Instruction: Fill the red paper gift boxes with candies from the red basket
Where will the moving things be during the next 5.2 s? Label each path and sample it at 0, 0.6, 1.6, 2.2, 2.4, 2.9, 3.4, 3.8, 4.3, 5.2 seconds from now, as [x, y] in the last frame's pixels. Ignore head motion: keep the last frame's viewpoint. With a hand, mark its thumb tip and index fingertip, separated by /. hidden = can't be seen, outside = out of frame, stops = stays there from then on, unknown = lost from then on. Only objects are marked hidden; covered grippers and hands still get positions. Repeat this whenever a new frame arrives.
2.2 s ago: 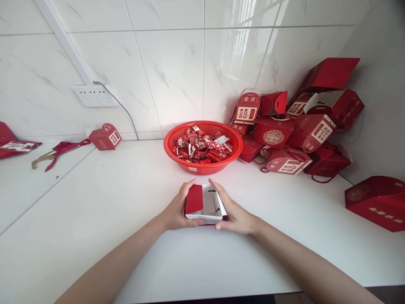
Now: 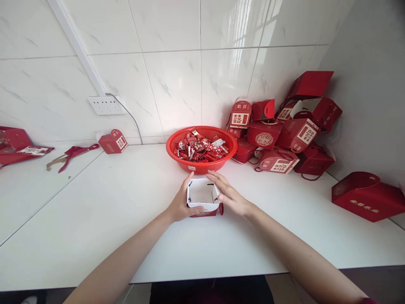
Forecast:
red candy packet with gold emblem: hidden hidden hidden hidden hidden [205, 146] [202, 194] [203, 192] [200, 188] [200, 189]
right hand: [214, 198]/[205, 176] [202, 177]/[207, 179] [198, 163]/[195, 164] [200, 166]/[192, 161] [199, 163]/[192, 159] [207, 150]/[206, 148] [205, 170]/[200, 172] [197, 166]/[194, 171] [186, 161]/[183, 164] [193, 168]/[188, 167]

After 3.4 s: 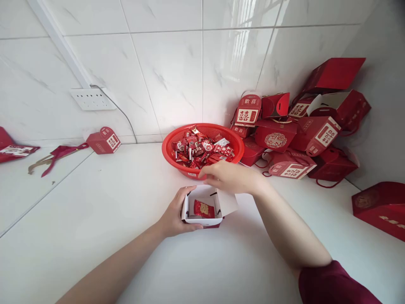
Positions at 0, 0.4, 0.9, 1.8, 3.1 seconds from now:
right hand: [208, 180]/[201, 183] [198, 172]/[194, 178] [185, 164]/[181, 168] [193, 173]/[187, 171] [188, 172]/[187, 172]

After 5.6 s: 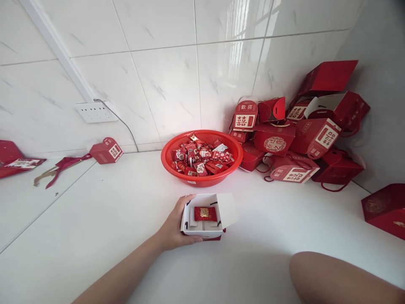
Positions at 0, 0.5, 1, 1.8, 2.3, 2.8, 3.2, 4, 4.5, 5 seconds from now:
left hand: [200, 242]/[195, 196] [200, 241]/[195, 197] [200, 241]/[195, 197] [200, 243]/[195, 198] [200, 245]/[195, 198] [202, 232]/[195, 191] [202, 230]/[193, 191] [200, 231]/[193, 190] [201, 229]/[193, 190] [201, 234]/[194, 192]

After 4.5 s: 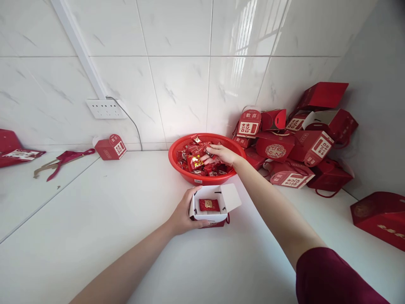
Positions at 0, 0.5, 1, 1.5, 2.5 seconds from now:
red paper gift box with white interior: [209, 206] [209, 209] [212, 213] [210, 210] [214, 213]
red candy packet with dark print: hidden [223, 149] [209, 223] [208, 218] [210, 219]
left hand: [208, 224]/[201, 187] [209, 228]/[202, 189] [211, 237]/[204, 195] [208, 231]/[203, 191] [203, 225]/[202, 189]
right hand: [206, 147]/[205, 151] [222, 151]/[217, 155] [223, 200]/[216, 196] [225, 166]/[226, 171] [217, 159]/[216, 162]

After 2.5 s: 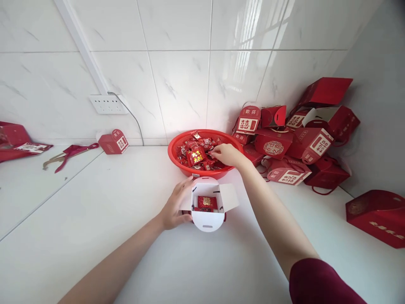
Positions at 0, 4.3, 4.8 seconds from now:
right hand: [214, 155]/[214, 158] [239, 161]/[238, 163] [242, 160]/[239, 161]

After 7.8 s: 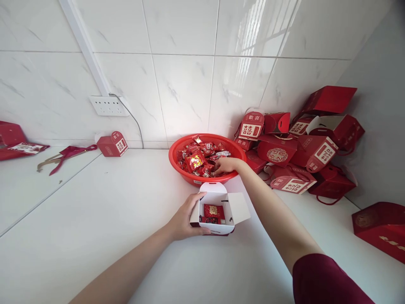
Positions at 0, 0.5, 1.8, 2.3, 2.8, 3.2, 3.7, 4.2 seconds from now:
red paper gift box with white interior: [214, 213] [214, 213] [215, 213] [214, 214] [215, 216] [214, 215] [214, 221] [213, 218]
red candy packet with white label: hidden [211, 161] [220, 155] [214, 183] [215, 219] [215, 219] [215, 225] [217, 221]
left hand: [209, 234]/[205, 193] [210, 234]/[205, 194] [208, 239]/[204, 196] [208, 234]/[204, 194] [200, 233]/[198, 191] [188, 196]/[188, 192] [200, 209]/[201, 192] [201, 210]/[202, 193]
right hand: [215, 175]/[217, 175] [215, 161]/[212, 160] [227, 153]/[224, 152] [220, 172]/[213, 170] [239, 172]/[234, 171] [235, 222]/[229, 192] [228, 256]/[227, 197] [227, 234]/[228, 196]

